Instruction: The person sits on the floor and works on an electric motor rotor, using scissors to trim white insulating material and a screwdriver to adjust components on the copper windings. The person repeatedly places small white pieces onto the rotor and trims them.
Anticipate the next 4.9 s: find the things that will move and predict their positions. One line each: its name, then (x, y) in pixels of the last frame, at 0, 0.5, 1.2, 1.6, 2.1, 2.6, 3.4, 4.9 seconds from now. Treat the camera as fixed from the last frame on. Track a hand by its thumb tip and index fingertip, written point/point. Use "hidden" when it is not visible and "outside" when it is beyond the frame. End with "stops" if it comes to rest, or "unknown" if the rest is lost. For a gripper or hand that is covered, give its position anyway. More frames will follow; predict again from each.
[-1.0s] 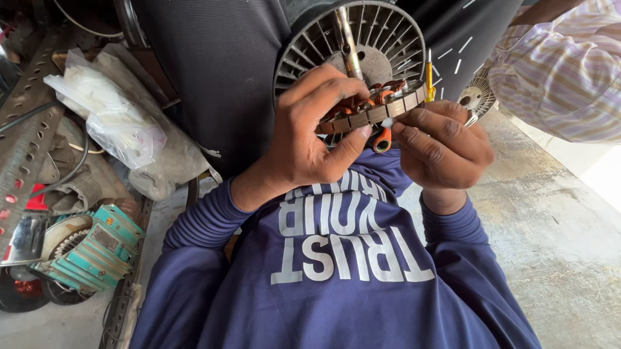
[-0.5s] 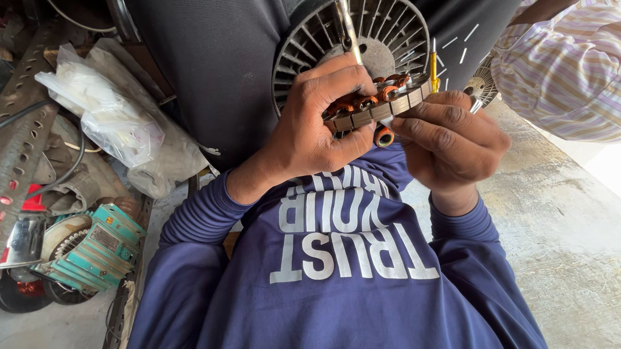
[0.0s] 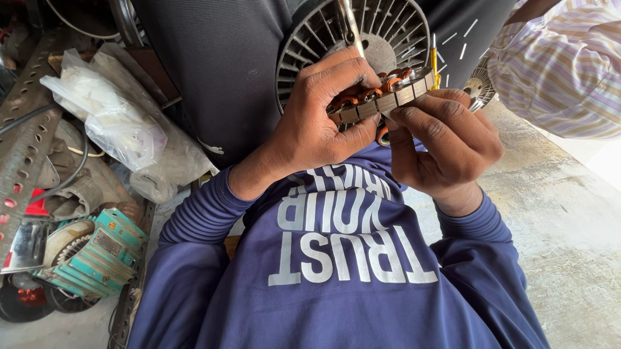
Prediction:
motor rotor with copper windings and shaft: (378, 97) (380, 90) (375, 94) (374, 89) (386, 94) (391, 97) stops
small white insulating piece: hidden hidden hidden hidden hidden (344, 132) (379, 176) (397, 193)
left hand: (378, 113)/(376, 98) (382, 111)/(382, 86) (378, 129)/(370, 92) (371, 108)/(370, 98) (390, 123)/(389, 83) (314, 146)/(311, 125) (385, 188)/(374, 179) (398, 204)/(392, 190)
right hand: (394, 110)/(400, 109) (397, 103)/(396, 103) (399, 116)/(424, 112) (392, 118)/(427, 116) (379, 123)/(400, 115) (348, 141)/(350, 124) (376, 173)/(382, 168) (399, 185)/(407, 182)

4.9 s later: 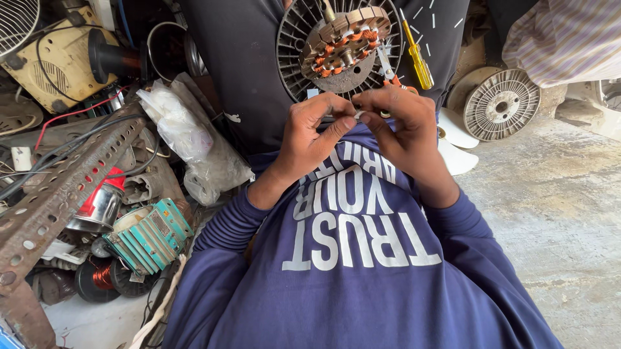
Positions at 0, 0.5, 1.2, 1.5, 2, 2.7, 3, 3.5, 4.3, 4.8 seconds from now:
motor rotor with copper windings and shaft: (344, 42) (344, 42) (344, 42) (344, 42) (329, 46) (337, 50) (341, 53) (341, 49) (342, 63) (349, 70)
small white insulating piece: (357, 114) (358, 114) (358, 118) (353, 108) (345, 77) (337, 47) (332, 49) hidden hidden hidden
left hand: (355, 120)/(352, 113) (357, 111)/(353, 115) (358, 120)/(353, 117) (353, 104)/(351, 103) (320, 58)/(288, 22) (318, 51)/(320, 28) (325, 53)/(319, 45) (326, 49)/(321, 42) (320, 58)/(316, 42) (317, 57)/(319, 53)
right hand: (364, 113)/(361, 100) (367, 118)/(366, 114) (360, 116)/(363, 115) (357, 116)/(361, 106) (351, 73)/(356, 75) (342, 43)/(339, 44) (341, 48)/(336, 41) (336, 42)/(332, 35) (325, 49)/(348, 44) (341, 61)/(364, 55)

